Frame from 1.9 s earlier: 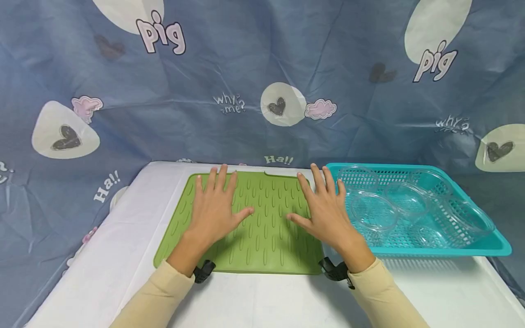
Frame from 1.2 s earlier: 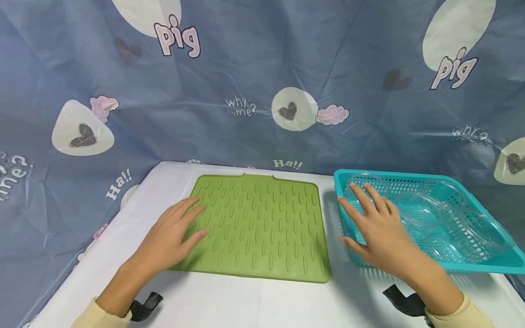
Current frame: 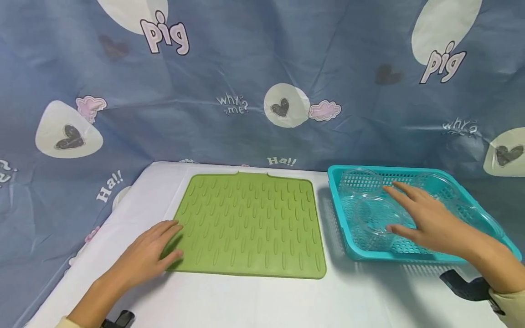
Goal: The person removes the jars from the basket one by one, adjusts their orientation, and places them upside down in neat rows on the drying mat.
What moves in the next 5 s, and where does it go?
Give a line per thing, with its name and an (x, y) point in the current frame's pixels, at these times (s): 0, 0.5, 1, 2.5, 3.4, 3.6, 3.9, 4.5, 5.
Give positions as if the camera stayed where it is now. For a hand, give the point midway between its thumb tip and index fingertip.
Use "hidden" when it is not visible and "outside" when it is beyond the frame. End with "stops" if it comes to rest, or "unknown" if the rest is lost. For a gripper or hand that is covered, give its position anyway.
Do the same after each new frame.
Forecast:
clear plastic jar: (375, 221) (375, 221) (375, 221) (386, 218) (388, 206) (386, 200) (393, 192) (374, 158) (338, 159)
left hand: (179, 238) (184, 246) (184, 252) stops
right hand: (378, 208) (379, 210) (377, 212) (385, 213) (383, 198) (384, 187) (392, 179) (370, 145) (331, 150)

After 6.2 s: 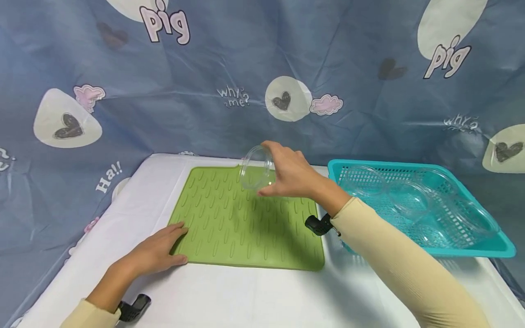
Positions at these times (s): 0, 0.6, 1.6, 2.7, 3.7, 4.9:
clear plastic jar: (264, 171) (253, 182) (261, 190) (253, 203) (249, 219) (257, 232)
left hand: (183, 244) (183, 244) (196, 211) (240, 198) (236, 218) (225, 221)
right hand: (254, 168) (239, 178) (247, 188) (238, 202) (241, 218) (271, 229)

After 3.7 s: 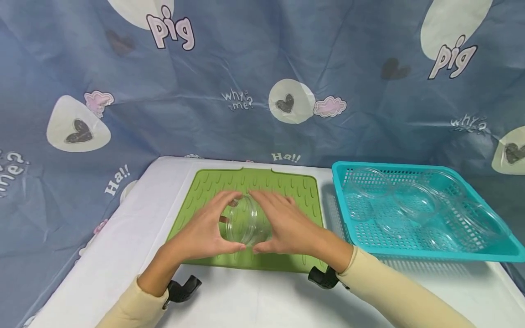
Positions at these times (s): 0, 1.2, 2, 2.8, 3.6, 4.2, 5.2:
clear plastic jar: (253, 221) (260, 233) (264, 239) (271, 211) (264, 181) (255, 181) (226, 173)
left hand: (240, 220) (229, 223) (229, 237) (206, 233) (189, 248) stops
right hand: (245, 220) (274, 231) (281, 236) (284, 206) (268, 175) (254, 174) (222, 159)

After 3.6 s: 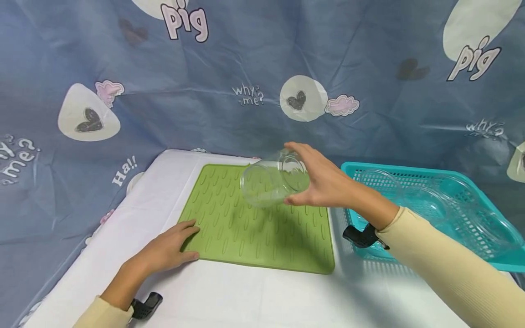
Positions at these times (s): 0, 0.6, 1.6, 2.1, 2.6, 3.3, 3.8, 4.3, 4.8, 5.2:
clear plastic jar: (274, 179) (264, 178) (235, 169) (229, 170) (226, 171) (223, 172) stops
right hand: (278, 172) (263, 171) (231, 155) (225, 154) (223, 155) (219, 161) (220, 161) (221, 161) (222, 164) (219, 167)

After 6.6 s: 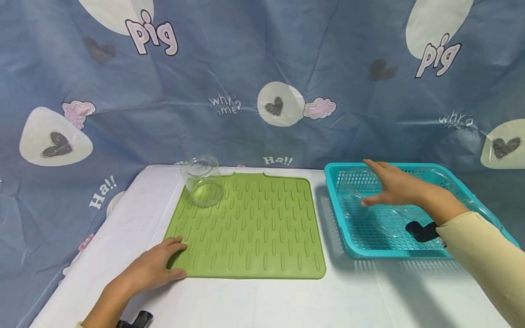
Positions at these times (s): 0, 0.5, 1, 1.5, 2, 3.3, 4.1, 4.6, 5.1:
clear plastic jar: (357, 195) (357, 195) (359, 188) (382, 170) (387, 163) (292, 224) (273, 224) (268, 224) (267, 222)
right hand: (354, 181) (354, 183) (355, 178) (388, 157) (394, 153) (286, 225) (262, 227) (252, 225) (252, 221)

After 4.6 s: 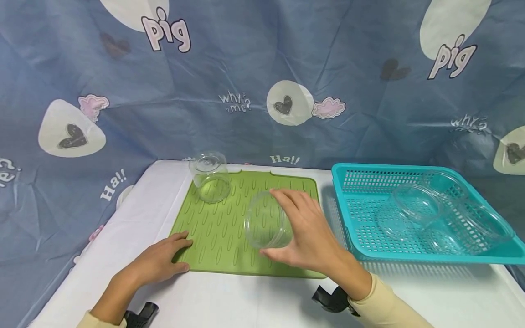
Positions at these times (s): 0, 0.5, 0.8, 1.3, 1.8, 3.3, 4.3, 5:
clear plastic jar: (275, 220) (274, 219) (276, 220) (275, 224) (269, 225) (259, 224) (301, 185) (300, 187)
left hand: (187, 254) (187, 254) (188, 243) (231, 222) (253, 218) (224, 208) (185, 249) (188, 251)
right hand: (259, 222) (259, 217) (258, 218) (254, 224) (250, 226) (283, 221) (300, 180) (297, 178)

